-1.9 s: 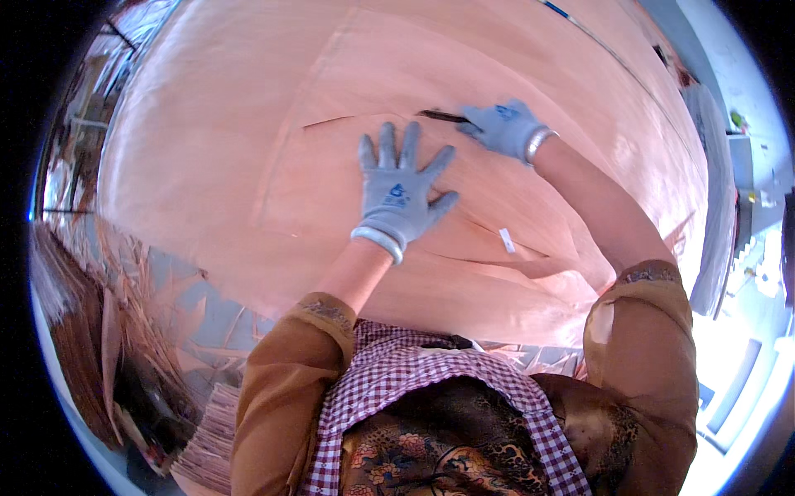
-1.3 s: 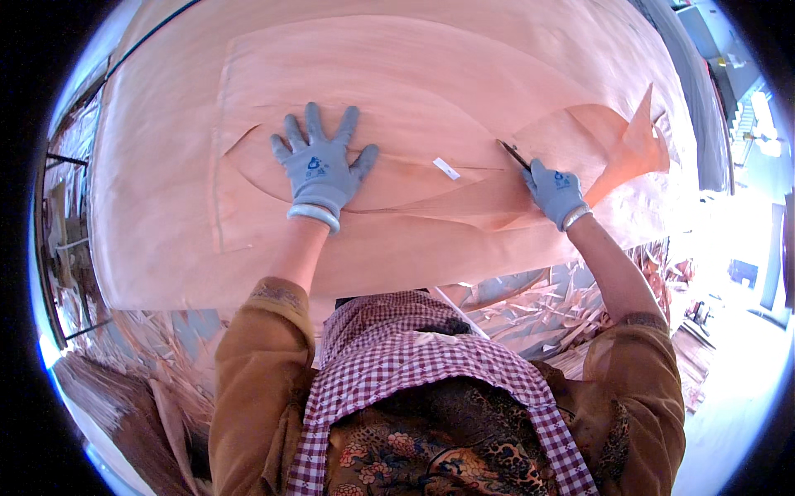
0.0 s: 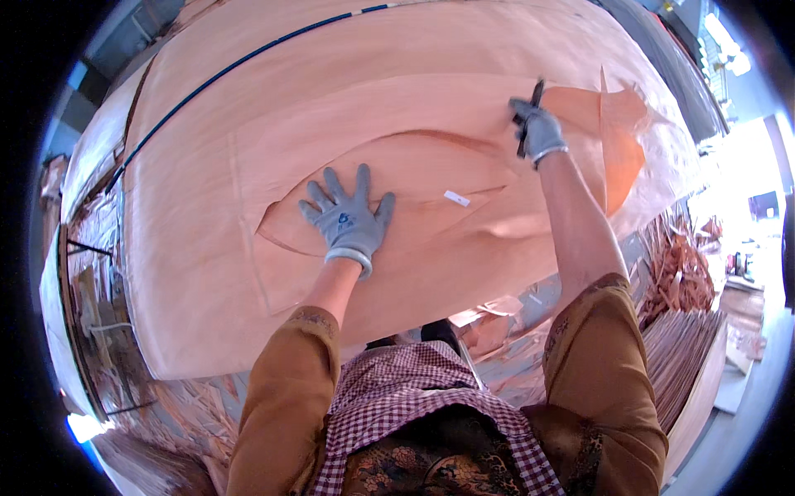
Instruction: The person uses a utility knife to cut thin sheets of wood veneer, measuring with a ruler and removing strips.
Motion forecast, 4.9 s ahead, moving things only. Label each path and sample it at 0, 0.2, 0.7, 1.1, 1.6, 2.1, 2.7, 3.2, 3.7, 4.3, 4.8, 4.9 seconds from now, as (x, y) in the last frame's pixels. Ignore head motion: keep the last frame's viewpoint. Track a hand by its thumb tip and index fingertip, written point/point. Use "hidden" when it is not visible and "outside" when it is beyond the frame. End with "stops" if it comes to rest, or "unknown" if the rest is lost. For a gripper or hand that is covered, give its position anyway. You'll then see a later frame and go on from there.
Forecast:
black utility knife: (530, 117) (616, 181) (683, 375) (697, 378) (537, 239) (436, 187) (428, 176) (424, 184) (425, 188) (426, 191) (468, 263) (489, 330)
thin wood veneer offcut sheet: (460, 124) (498, 136) (598, 280) (600, 306) (527, 313) (461, 310) (347, 367) hidden hidden hidden (487, 334) (487, 334)
right hand: (516, 104)/(512, 107) (624, 149)/(615, 144) (683, 354)/(681, 348) (689, 375)/(690, 371) (533, 244)/(526, 232) (432, 204)/(434, 195) (430, 191)/(429, 183) (424, 191)/(426, 179) (418, 203)/(422, 187) (418, 206)/(423, 190) (465, 284)/(449, 274) (496, 342)/(480, 333)

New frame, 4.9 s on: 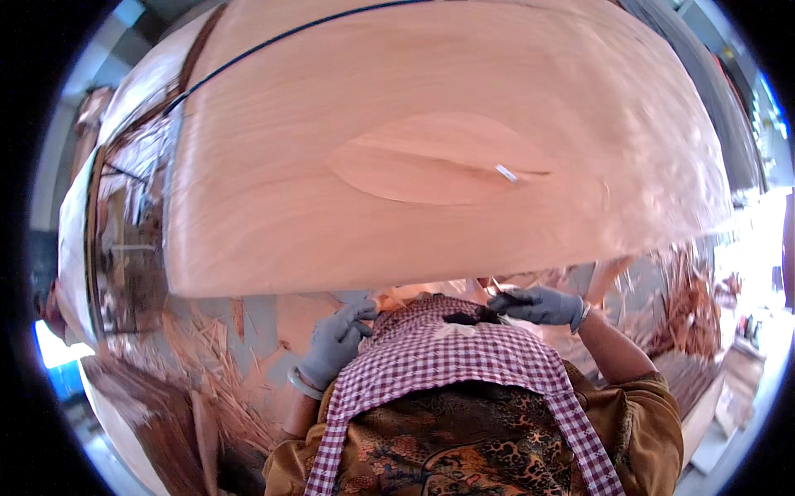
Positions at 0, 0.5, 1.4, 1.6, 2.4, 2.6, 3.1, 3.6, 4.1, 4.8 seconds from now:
black utility knife: (512, 298) (551, 330) (367, 151) (371, 166) (353, 177) (321, 228) (434, 191) (431, 229) (581, 221) (567, 164)
long white paper tape strip: hidden hidden (371, 202) (370, 209) (354, 228) (317, 242) (435, 236) (419, 265) (563, 248) (550, 213)
left hand: (359, 328)/(373, 309) (353, 277)/(361, 263) (332, 179)/(334, 160) (328, 180)/(331, 161) (334, 194)/(348, 171) (327, 195)/(341, 172) (379, 209)/(388, 182) (406, 228)/(421, 201) (475, 189)/(484, 162) (520, 182)/(530, 163)
right hand: (515, 309)/(502, 300) (543, 351)/(537, 346) (348, 159)/(347, 151) (354, 174)/(354, 166) (343, 200)/(347, 200) (322, 236)/(326, 240) (421, 205)/(424, 204) (415, 243)/(422, 249) (568, 227)/(565, 227) (557, 170)/(555, 171)

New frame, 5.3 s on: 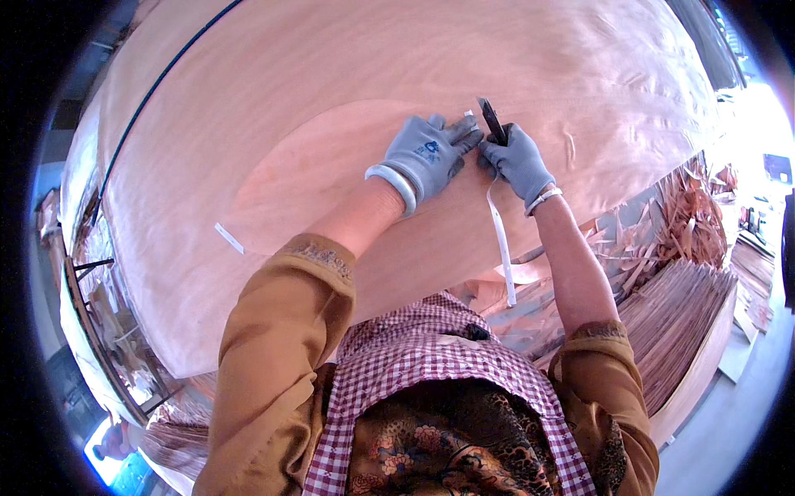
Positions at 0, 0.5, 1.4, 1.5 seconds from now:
black utility knife: (494, 126) (482, 161) (301, 123) (302, 122)
long white paper tape strip: (493, 208) (476, 213) (345, 172) (348, 170)
left hand: (454, 159)/(476, 140) (454, 157)/(477, 147) (314, 187)/(286, 154) (313, 187)/(286, 154)
right hand: (483, 146)/(491, 146) (471, 175)/(469, 174) (301, 143)/(305, 144) (302, 143)/(305, 144)

